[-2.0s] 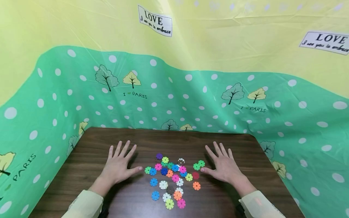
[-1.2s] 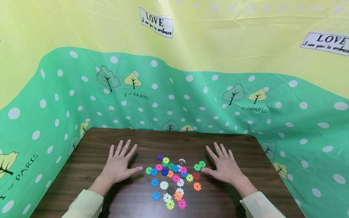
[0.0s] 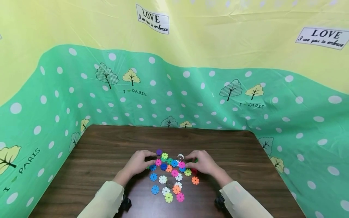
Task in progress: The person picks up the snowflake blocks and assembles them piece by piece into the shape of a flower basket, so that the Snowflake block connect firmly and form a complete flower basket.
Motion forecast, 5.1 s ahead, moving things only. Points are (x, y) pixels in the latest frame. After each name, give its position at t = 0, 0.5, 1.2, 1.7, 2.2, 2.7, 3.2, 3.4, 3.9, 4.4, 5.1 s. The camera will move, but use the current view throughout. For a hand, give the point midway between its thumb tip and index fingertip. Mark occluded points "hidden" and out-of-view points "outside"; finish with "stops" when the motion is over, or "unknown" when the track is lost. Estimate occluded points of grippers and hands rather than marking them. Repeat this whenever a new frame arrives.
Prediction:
pink snowflake block: (158, 162) (159, 163) (158, 161) (158, 161) (158, 161) (159, 154) (165, 152) (165, 152) (166, 153) (166, 151) (161, 146)
pink snowflake block: (182, 165) (181, 164) (182, 165) (183, 164) (183, 162) (179, 156) (174, 151) (172, 152) (171, 153) (171, 151) (166, 145)
left hand: (161, 159) (164, 162) (162, 162) (162, 162) (161, 162) (164, 155) (169, 153) (170, 153) (172, 155) (171, 154) (166, 147)
right hand: (190, 163) (187, 165) (187, 166) (188, 164) (189, 162) (186, 155) (181, 151) (179, 151) (179, 152) (181, 149) (184, 158)

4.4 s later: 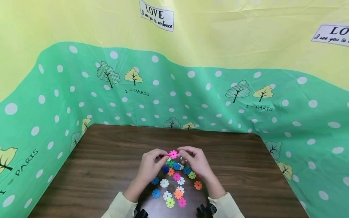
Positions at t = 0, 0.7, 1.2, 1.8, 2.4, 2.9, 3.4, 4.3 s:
pink snowflake block: (168, 155) (163, 150) (164, 150) (166, 152) (166, 155) (167, 157) (164, 158) (157, 161)
pink snowflake block: (173, 154) (168, 149) (169, 151) (171, 153) (171, 156) (171, 158) (167, 157) (160, 156)
brown snowflake block: (183, 161) (182, 160) (182, 148) (179, 150) (177, 153) (176, 156) (169, 156) (164, 152)
left hand: (174, 157) (169, 151) (169, 151) (171, 153) (172, 155) (175, 159) (172, 157) (167, 154)
right hand: (184, 152) (187, 162) (187, 151) (185, 153) (183, 155) (181, 157) (180, 153) (188, 157)

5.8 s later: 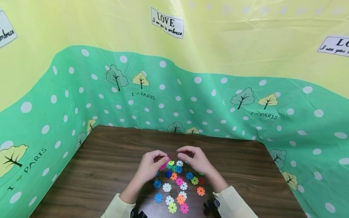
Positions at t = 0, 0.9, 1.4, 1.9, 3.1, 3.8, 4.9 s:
pink snowflake block: (163, 167) (167, 158) (169, 154) (169, 153) (168, 154) (161, 151) (165, 153)
brown snowflake block: hidden (177, 156) (176, 156) (173, 159) hidden (169, 154) (169, 154)
white snowflake block: (179, 163) (179, 163) (179, 163) (179, 163) (179, 163) (179, 163) (177, 156)
left hand: (174, 159) (173, 162) (172, 158) (172, 158) (172, 158) (168, 153) (172, 155)
right hand: (183, 155) (182, 157) (183, 157) (180, 159) (181, 158) (185, 164) (183, 157)

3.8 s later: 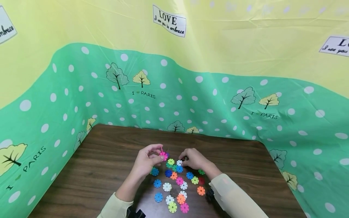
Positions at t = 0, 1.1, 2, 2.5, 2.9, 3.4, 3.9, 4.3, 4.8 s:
pink snowflake block: (162, 150) (165, 152) (167, 155) (166, 159) (163, 158) (157, 153) (156, 152) (156, 153) (160, 155)
pink snowflake block: (164, 156) (168, 158) (169, 162) (171, 165) (169, 163) (163, 157) (161, 157) (162, 157) (166, 159)
white snowflake block: (179, 162) (177, 156) (175, 159) (175, 160) (173, 158) (165, 152) (165, 151) (165, 151) (169, 152)
left hand: (168, 153) (172, 154) (174, 157) (177, 160) (175, 159) (167, 153) (166, 152) (167, 153) (170, 155)
right hand: (185, 163) (184, 156) (181, 161) (182, 161) (184, 157) (177, 159) (176, 161) (179, 156) (182, 157)

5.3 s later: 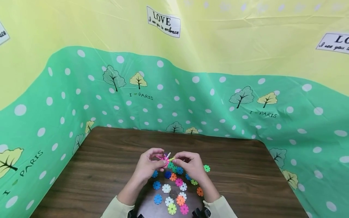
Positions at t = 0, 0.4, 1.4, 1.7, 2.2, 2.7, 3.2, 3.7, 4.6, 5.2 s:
pink snowflake block: (165, 162) (166, 163) (168, 161) (167, 160) (168, 159) (169, 160) (170, 161) (171, 162) (171, 165) (157, 152)
white snowflake block: (168, 156) (168, 156) (164, 155) (163, 154) (163, 154) (164, 155) (166, 156) (167, 157) (165, 161) (151, 150)
yellow-green snowflake block: (172, 159) (171, 160) (169, 154) (168, 153) (167, 151) (169, 153) (171, 154) (171, 155) (170, 158) (154, 146)
white snowflake block: hidden hidden (187, 161) (187, 160) (186, 160) (184, 151) (176, 157) (176, 157) (174, 159) (158, 146)
left hand: (170, 157) (171, 158) (171, 157) (171, 157) (171, 157) (171, 156) (173, 157) (173, 158) (175, 162) (161, 150)
right hand: (179, 161) (178, 161) (186, 155) (192, 157) (192, 161) (190, 152) (185, 157) (183, 159) (180, 159) (170, 155)

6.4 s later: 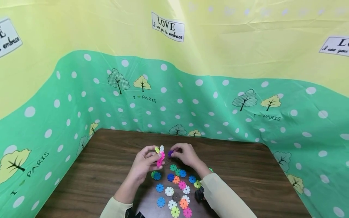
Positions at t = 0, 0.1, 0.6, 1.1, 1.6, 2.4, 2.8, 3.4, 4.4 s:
pink snowflake block: (159, 163) (160, 163) (169, 168) (169, 167) (170, 170) (166, 166) (163, 163) (163, 162) (165, 165)
pink snowflake block: (162, 156) (163, 157) (171, 161) (171, 161) (173, 163) (167, 159) (165, 157) (164, 156) (167, 158)
white snowflake block: hidden hidden (164, 159) (165, 159) (166, 161) (160, 158) (158, 156) (157, 156) (160, 157)
yellow-green snowflake block: (157, 150) (159, 151) (167, 156) (167, 155) (169, 158) (162, 154) (159, 152) (159, 152) (161, 154)
white snowflake block: (162, 149) (163, 150) (172, 154) (172, 154) (174, 157) (167, 152) (164, 149) (163, 149) (166, 151)
purple snowflake block: (171, 154) (172, 153) (177, 157) (177, 158) (178, 160) (172, 154) stops
left hand: (165, 152) (166, 152) (173, 156) (173, 157) (175, 158) (170, 157) (167, 154) (166, 154) (169, 156)
right hand: (176, 153) (177, 153) (185, 157) (185, 158) (183, 161) (181, 159) (175, 159) (173, 159) (181, 155)

